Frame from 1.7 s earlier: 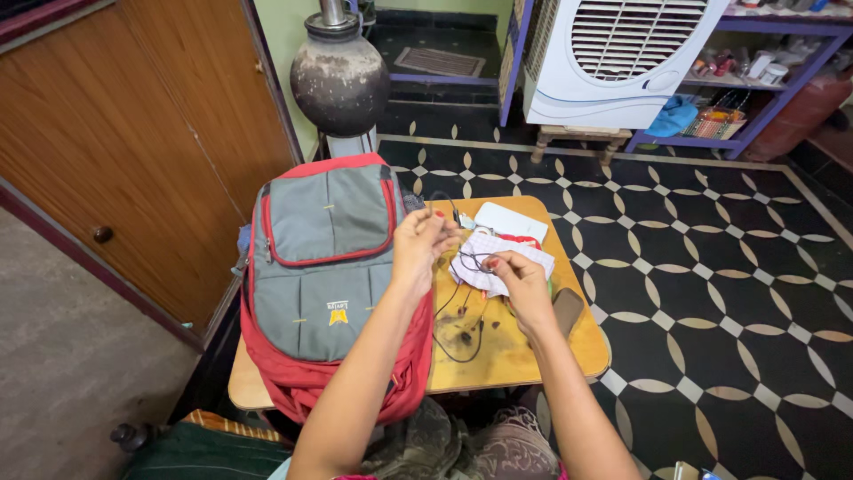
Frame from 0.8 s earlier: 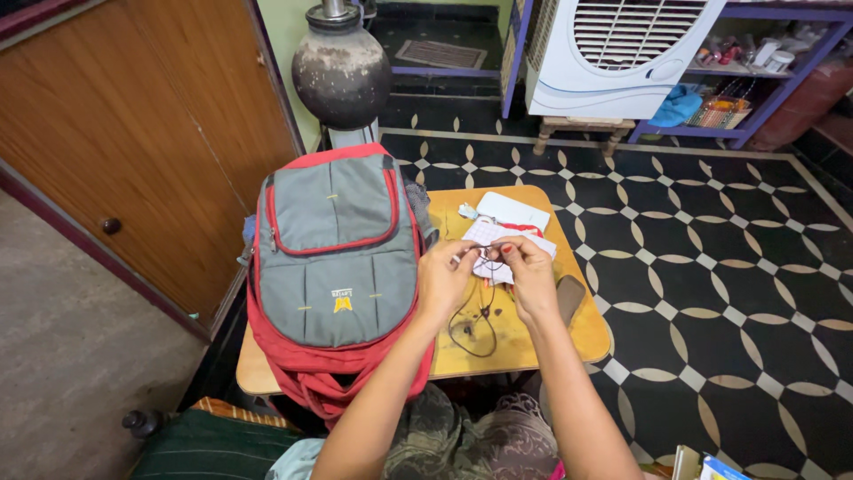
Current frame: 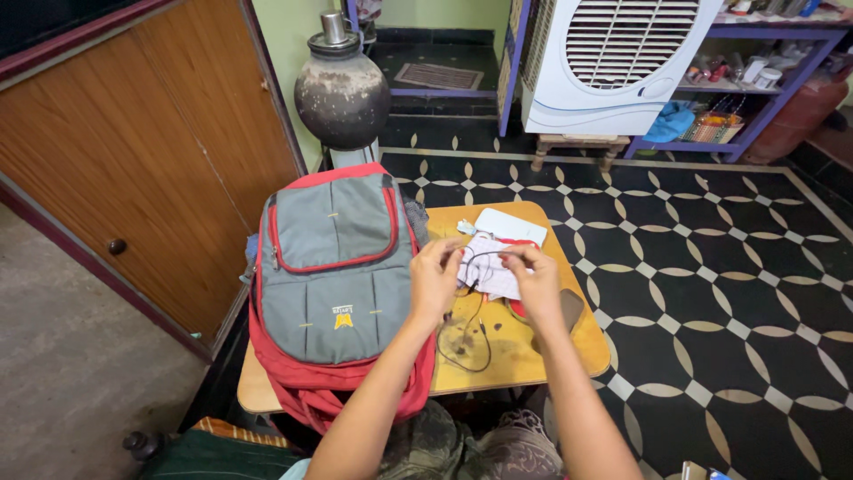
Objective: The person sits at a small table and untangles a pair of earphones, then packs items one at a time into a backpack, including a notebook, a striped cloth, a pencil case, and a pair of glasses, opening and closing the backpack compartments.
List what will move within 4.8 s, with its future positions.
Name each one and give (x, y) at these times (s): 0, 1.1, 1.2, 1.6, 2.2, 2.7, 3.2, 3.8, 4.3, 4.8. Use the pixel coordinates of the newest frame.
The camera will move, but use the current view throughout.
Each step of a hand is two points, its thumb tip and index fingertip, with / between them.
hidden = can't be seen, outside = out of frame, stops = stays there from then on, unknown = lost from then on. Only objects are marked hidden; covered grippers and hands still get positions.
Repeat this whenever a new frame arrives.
black wired earphones: (477, 273) (477, 276) (488, 278) (482, 273) (464, 273) (463, 277) (448, 276) (438, 297) (478, 305) (482, 320)
left hand: (458, 251)/(458, 240) (456, 262)/(459, 261) (469, 270)/(472, 272) (462, 265)/(466, 265) (458, 247)/(459, 245) (442, 254)/(439, 255) (420, 252)/(424, 255) (411, 263)/(415, 266) (397, 286)/(385, 275) (450, 297)/(451, 291)
right hand: (506, 258)/(501, 252) (553, 246)/(562, 244) (559, 238)/(577, 241) (606, 239)/(580, 245) (470, 255)/(469, 247) (542, 195)/(538, 194) (509, 257)/(507, 260) (447, 299)/(447, 293) (492, 269)/(480, 270) (507, 275)/(501, 265)

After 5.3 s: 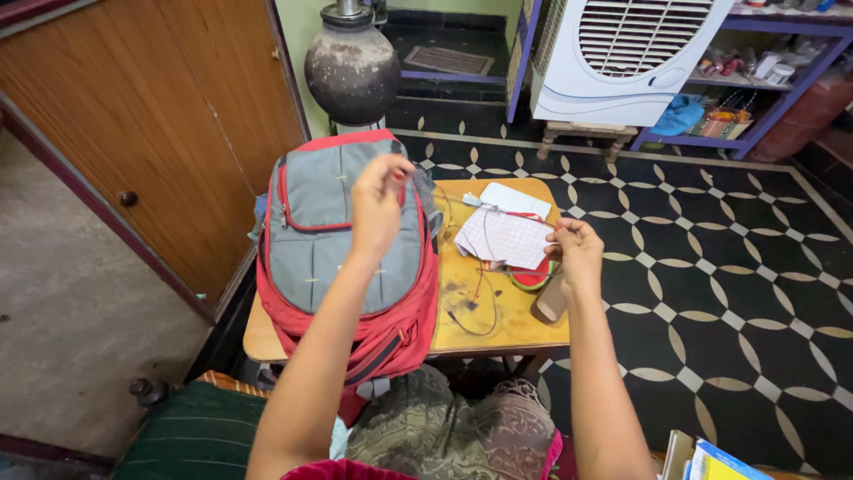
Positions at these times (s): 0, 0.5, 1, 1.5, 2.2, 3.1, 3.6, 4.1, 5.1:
black wired earphones: (485, 253) (499, 209) (492, 230) (469, 224) (462, 243) (466, 241) (456, 253) (485, 293) (519, 275)
left hand: (397, 174)/(409, 168) (503, 143)/(510, 125) (448, 181)/(452, 181) (451, 141)/(466, 151) (473, 144)/(468, 145) (427, 210)/(416, 195) (449, 255)/(452, 241) (465, 293)/(486, 301) (431, 257)/(437, 252)
right hand: (559, 230)/(558, 224) (514, 182)/(508, 174) (562, 161)/(543, 164) (528, 193)/(520, 185) (490, 203)/(486, 197) (495, 203)/(488, 203) (476, 230)/(462, 227) (512, 289)/(507, 281) (573, 257)/(561, 263)

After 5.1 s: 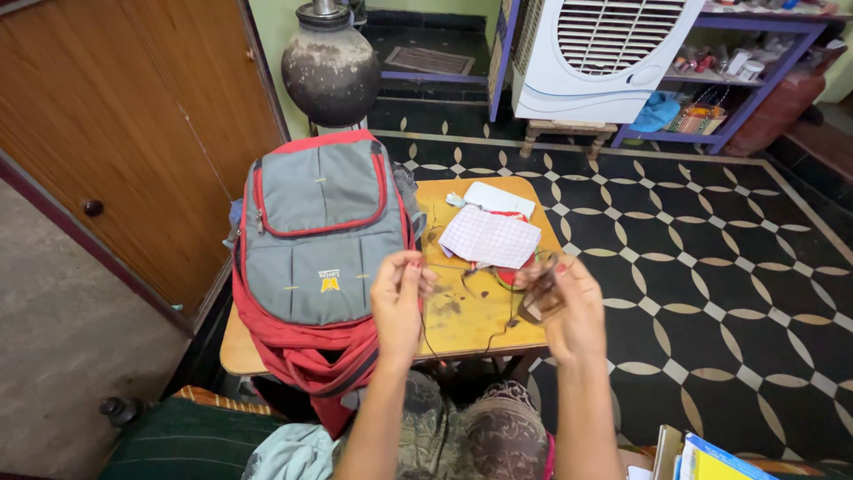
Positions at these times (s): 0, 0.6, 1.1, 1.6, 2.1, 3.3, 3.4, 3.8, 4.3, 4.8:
black wired earphones: (507, 283) (506, 259) (490, 252) (494, 253) (499, 239) (542, 241) (543, 243) (529, 223) (496, 207) (492, 213)
left hand: (415, 265)/(421, 259) (481, 283)/(483, 250) (417, 213)/(428, 175) (500, 201)/(531, 144) (513, 211)/(537, 172) (523, 222)/(533, 208) (530, 228)/(541, 210) (532, 239)/(535, 206) (500, 199)/(508, 182) (482, 130)/(499, 129)
right hand: (561, 263)/(549, 270) (531, 235)/(518, 241) (570, 241)/(563, 226) (511, 286)/(500, 271) (475, 265)/(496, 268) (639, 224)/(661, 220) (640, 221)/(665, 211) (588, 213)/(606, 194) (555, 225)/(550, 209) (572, 242)/(581, 214)

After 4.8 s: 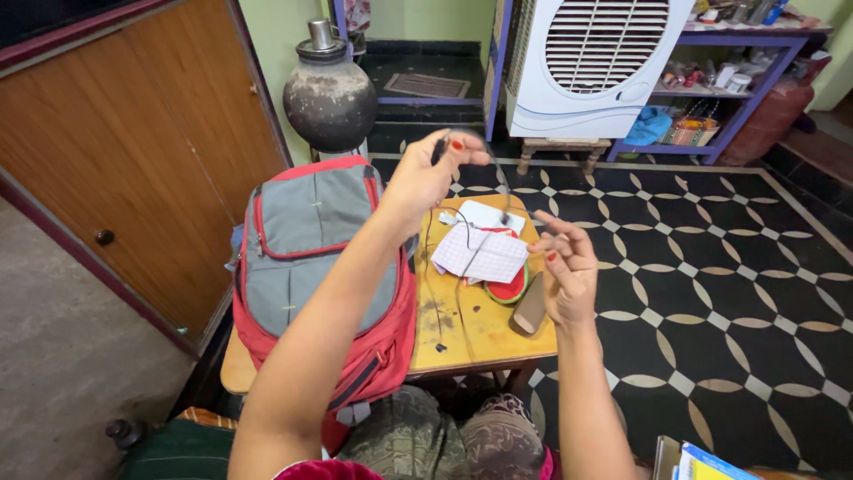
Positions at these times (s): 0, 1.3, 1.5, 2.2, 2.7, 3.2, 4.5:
black wired earphones: (473, 227) (500, 231) (501, 236) (477, 250) (496, 211) (514, 233) (502, 171)
left hand: (459, 149)/(475, 148) (500, 178)/(512, 163) (486, 180)/(498, 168) (483, 184)/(496, 168) (470, 176)/(487, 171) (528, 146)/(545, 137) (365, 162)/(350, 138)
right hand: (551, 252)/(558, 225) (474, 282)/(487, 276) (496, 294)/(500, 286) (490, 258)/(500, 259) (552, 243)/(552, 253) (535, 249)/(514, 221) (538, 189)/(528, 197)

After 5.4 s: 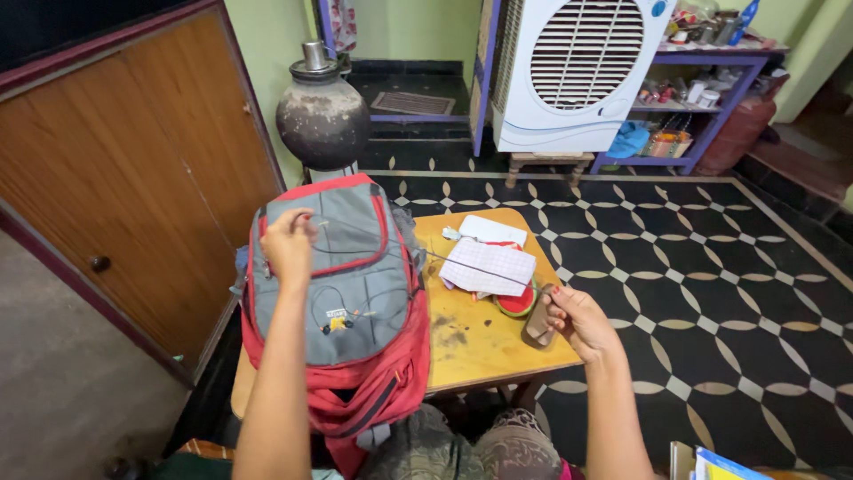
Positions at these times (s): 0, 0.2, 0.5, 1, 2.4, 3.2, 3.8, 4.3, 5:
black wired earphones: (420, 256) (420, 266) (409, 286) (380, 324) (386, 326) (454, 348) (469, 341) (502, 322) (509, 320)
left hand: (302, 219)/(310, 212) (300, 241)/(304, 235) (313, 270)/(304, 255) (473, 337)/(477, 323) (464, 358)/(468, 350) (466, 350)/(463, 346) (482, 351)/(478, 346) (500, 362)/(497, 341) (498, 361)/(498, 357)
right hand: (553, 288)/(546, 303) (563, 292)/(545, 292) (564, 303)/(545, 270) (487, 351)/(471, 341) (485, 358)/(487, 379) (493, 355)/(484, 378) (490, 340)/(483, 345) (521, 310)/(514, 311) (512, 317)/(506, 311)

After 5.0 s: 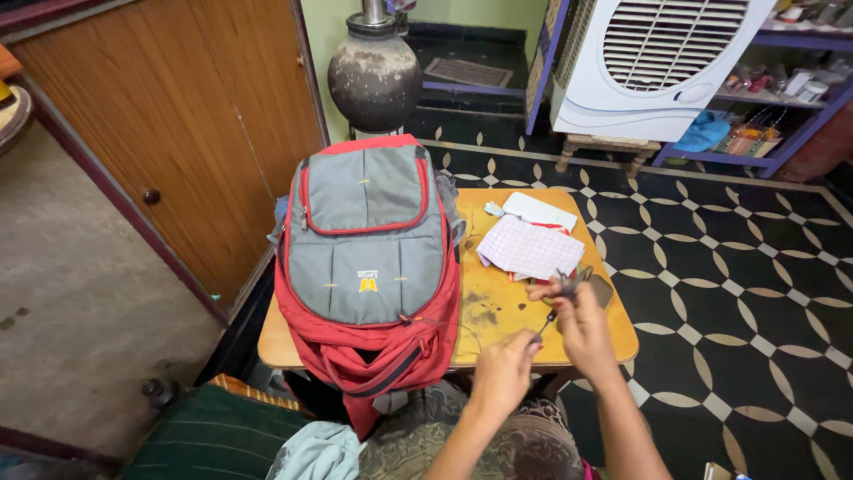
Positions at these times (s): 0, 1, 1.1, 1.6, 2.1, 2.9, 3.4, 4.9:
black wired earphones: (554, 304) (533, 324) (529, 345) (536, 319) (522, 316) (521, 314) (499, 329) (523, 309)
left hand: (536, 343)/(536, 339) (523, 341)/(525, 333) (521, 342)/(524, 334) (519, 320)/(529, 306) (525, 327)/(532, 317) (500, 311)/(504, 292) (481, 324)/(487, 301) (445, 319)/(443, 319)
right hand: (559, 301)/(553, 294) (533, 333)/(537, 336) (530, 360)/(531, 362) (562, 309)/(545, 326) (543, 308)/(531, 322) (569, 286)/(576, 269) (488, 327)/(480, 320) (515, 302)/(508, 293)

